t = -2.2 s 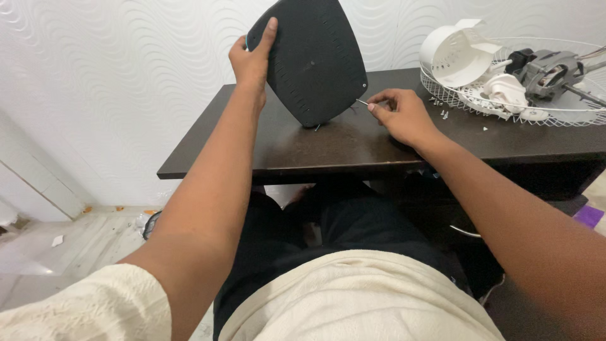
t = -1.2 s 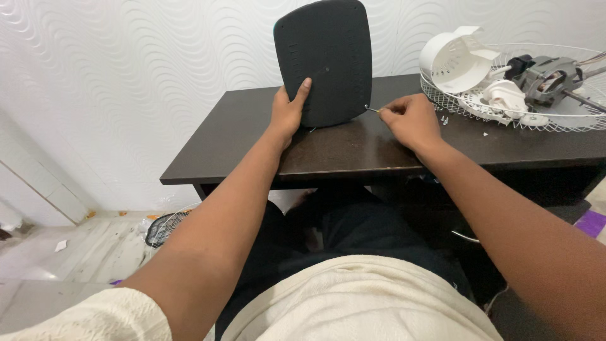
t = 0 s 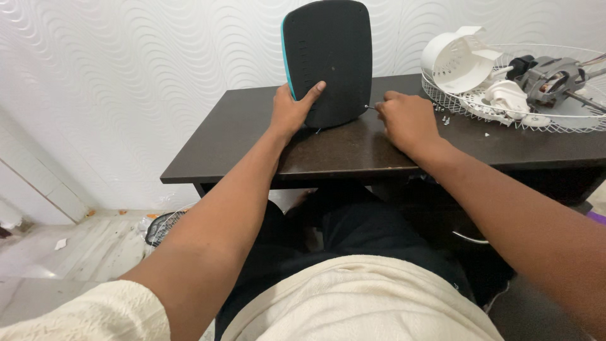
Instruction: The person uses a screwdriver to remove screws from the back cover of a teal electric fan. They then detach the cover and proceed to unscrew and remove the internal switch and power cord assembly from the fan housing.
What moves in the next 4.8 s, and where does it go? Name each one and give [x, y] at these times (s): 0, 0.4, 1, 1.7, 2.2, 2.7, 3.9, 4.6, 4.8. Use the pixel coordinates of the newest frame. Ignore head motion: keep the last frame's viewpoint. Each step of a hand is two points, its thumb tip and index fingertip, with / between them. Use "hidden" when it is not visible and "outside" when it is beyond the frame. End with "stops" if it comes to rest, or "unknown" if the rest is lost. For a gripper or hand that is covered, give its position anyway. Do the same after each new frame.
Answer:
left hand: [324, 85]/[312, 91] [322, 83]/[310, 89] [305, 73]/[279, 74] [372, 96]/[385, 102] [377, 100]/[386, 102] [386, 97]/[389, 102] stops
right hand: [380, 115]/[377, 111] [376, 111]/[380, 110] [376, 110]/[380, 105] [386, 111]/[381, 94] [394, 105]/[397, 100] [396, 105]/[400, 100] [392, 104]/[398, 101] [396, 101]/[403, 106] [397, 101]/[402, 105]

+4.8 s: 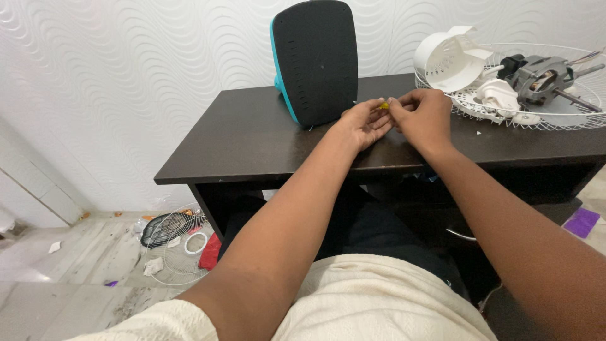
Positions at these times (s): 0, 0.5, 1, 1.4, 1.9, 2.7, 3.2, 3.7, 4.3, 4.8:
yellow-handled screwdriver: [382, 106] [381, 105] [383, 105] [383, 104] [380, 106] [378, 108] [379, 109] [364, 120] [282, 99] [279, 97]
small silver screw: [355, 102] [355, 102] [355, 102] [355, 102] [355, 102] [354, 102] [354, 102] [352, 99] [352, 103] [380, 104]
left hand: [381, 100]/[387, 105] [381, 99]/[387, 105] [380, 97]/[386, 104] [379, 97]/[386, 105] [379, 96]/[386, 105] [377, 101]/[385, 106] [377, 98]/[389, 105] [366, 108]/[374, 110] [305, 96]/[276, 84] [300, 97]/[281, 91]
right hand: [391, 100]/[397, 105] [391, 100]/[397, 105] [390, 109]/[389, 97] [389, 109]/[388, 97] [388, 109]/[388, 97] [386, 105]/[391, 101] [385, 113]/[381, 102] [389, 94]/[389, 97] [355, 103]/[361, 102] [382, 108]/[382, 105]

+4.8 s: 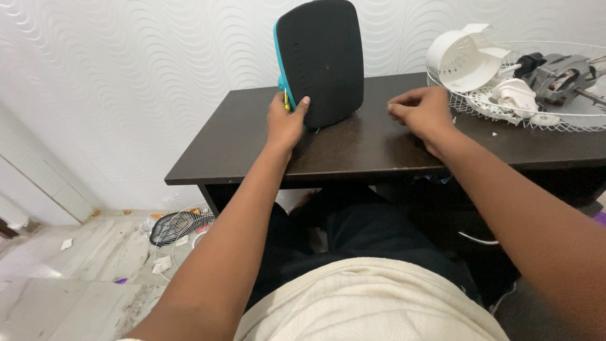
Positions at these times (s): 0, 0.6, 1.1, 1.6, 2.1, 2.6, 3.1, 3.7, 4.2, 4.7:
black vented base cover: [322, 63] [320, 64] [320, 65] [321, 65] [324, 65] [324, 65] [324, 64] [319, 69] [325, 80] [324, 74]
teal fan base housing: [282, 70] [281, 73] [281, 73] [281, 72] [286, 77] [286, 77] [282, 58] [292, 51] [303, 58] [297, 55]
yellow-handled screwdriver: [286, 99] [286, 103] [285, 103] [286, 104] [262, 83] [337, 91] [368, 89] [371, 73] [362, 79] [359, 80]
small silver screw: [389, 105] [460, 112] [455, 123] stops
left hand: [307, 98]/[288, 92] [307, 101]/[289, 94] [307, 101]/[289, 96] [307, 100]/[290, 94] [264, 84]/[281, 85] [346, 84]/[336, 81] [312, 86]/[292, 65] [298, 87]/[280, 73] [285, 85]/[285, 83] [296, 87]/[286, 83]
right hand: [392, 108]/[391, 106] [462, 115]/[464, 110] [456, 127]/[458, 124] [458, 126]/[461, 123] [438, 116]/[441, 108] [343, 121]/[339, 120] [361, 107]/[356, 97] [372, 87]/[369, 87] [367, 93]/[361, 88] [364, 94]/[358, 88]

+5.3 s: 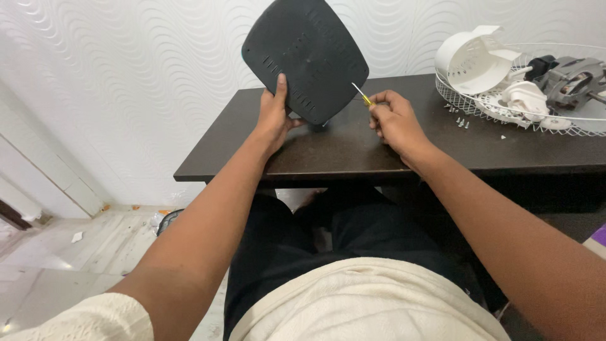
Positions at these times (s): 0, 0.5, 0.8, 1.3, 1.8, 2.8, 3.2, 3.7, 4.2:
black vented base cover: [307, 61] [293, 58] [294, 59] [296, 58] [306, 66] [315, 69] [324, 68] [325, 68] [331, 74]
teal fan base housing: hidden hidden hidden hidden hidden [256, 49] [363, 35] stops
yellow-handled screwdriver: [365, 98] [357, 101] [360, 104] [362, 104] [386, 82] [381, 87] [392, 86] [396, 86] [404, 86]
left hand: [280, 74]/[285, 80] [266, 75]/[285, 79] [301, 91]/[289, 81] [305, 95]/[287, 83] [308, 101]/[284, 87] [315, 96]/[252, 63] [309, 91]/[268, 62] [307, 88]/[280, 63] [310, 92]/[287, 63]
right hand: [372, 108]/[367, 105] [364, 104]/[355, 104] [370, 105]/[358, 108] [370, 105]/[358, 111] [377, 81]/[378, 97] [365, 95]/[369, 96] [375, 92]/[378, 95] [378, 91]/[381, 95] [387, 91]/[385, 94]

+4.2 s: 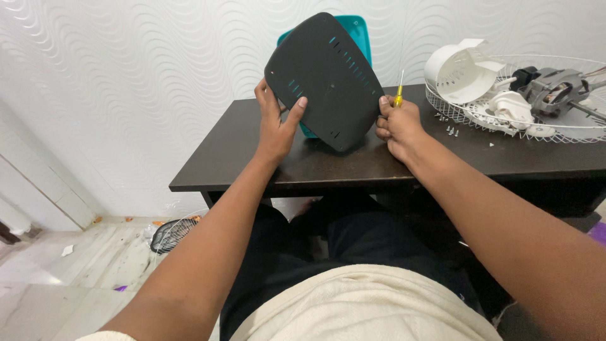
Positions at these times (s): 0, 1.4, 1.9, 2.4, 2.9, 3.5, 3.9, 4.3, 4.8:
black vented base cover: [326, 83] [401, 150] [377, 142] [373, 142] [384, 140] [384, 141] stops
teal fan base housing: [349, 43] [321, 74] [292, 77] [299, 77] stops
yellow-handled screwdriver: [399, 94] [415, 131] [392, 126] [468, 108] [462, 121] [456, 118] [406, 120] [440, 103] [448, 119]
left hand: [305, 101]/[282, 73] [316, 141]/[325, 128] [289, 115]/[291, 112] [368, 146]/[368, 137] [376, 148]/[378, 141] [376, 148]/[379, 141] [379, 154]/[383, 125] stops
right hand: [381, 99]/[380, 101] [407, 140]/[418, 133] [387, 133]/[391, 125] [455, 112]/[464, 107] [451, 134]/[465, 127] [449, 129]/[457, 126] [395, 135]/[398, 127] [426, 115]/[426, 111] [457, 132]/[446, 124]

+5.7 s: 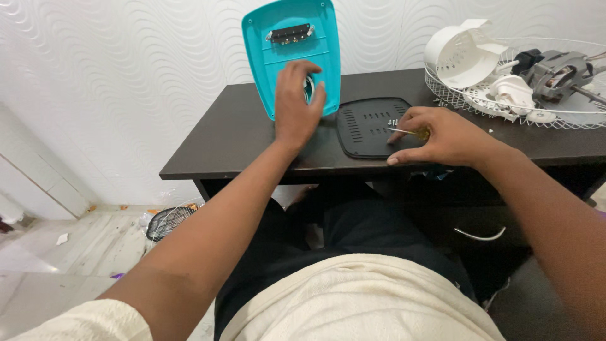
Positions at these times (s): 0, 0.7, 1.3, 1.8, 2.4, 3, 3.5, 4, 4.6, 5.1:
black vented base cover: [382, 128] [375, 102] [395, 100] stops
teal fan base housing: [293, 57] [295, 63] [289, 61] [317, 62] [302, 60] [307, 62] stops
yellow-handled screwdriver: [415, 133] [402, 111] [344, 105] [345, 95] [345, 92] [345, 87] [347, 87] [348, 85] [347, 89] [335, 78]
left hand: [320, 87]/[317, 73] [267, 104]/[266, 68] [263, 100]/[276, 64] [300, 93]/[302, 69] [311, 97]/[308, 70] [304, 81]/[308, 68] [306, 91]/[310, 68] [307, 92]/[308, 68] [310, 94]/[310, 69] [315, 98]/[312, 70]
right hand: [390, 164]/[395, 144] [397, 122]/[398, 111] [351, 112]/[340, 110] [347, 105]/[341, 94] [352, 94]/[343, 95] [343, 88]/[339, 83] [345, 87]/[339, 83] [345, 86]/[341, 81] [342, 88]/[341, 80] [334, 83]/[338, 81]

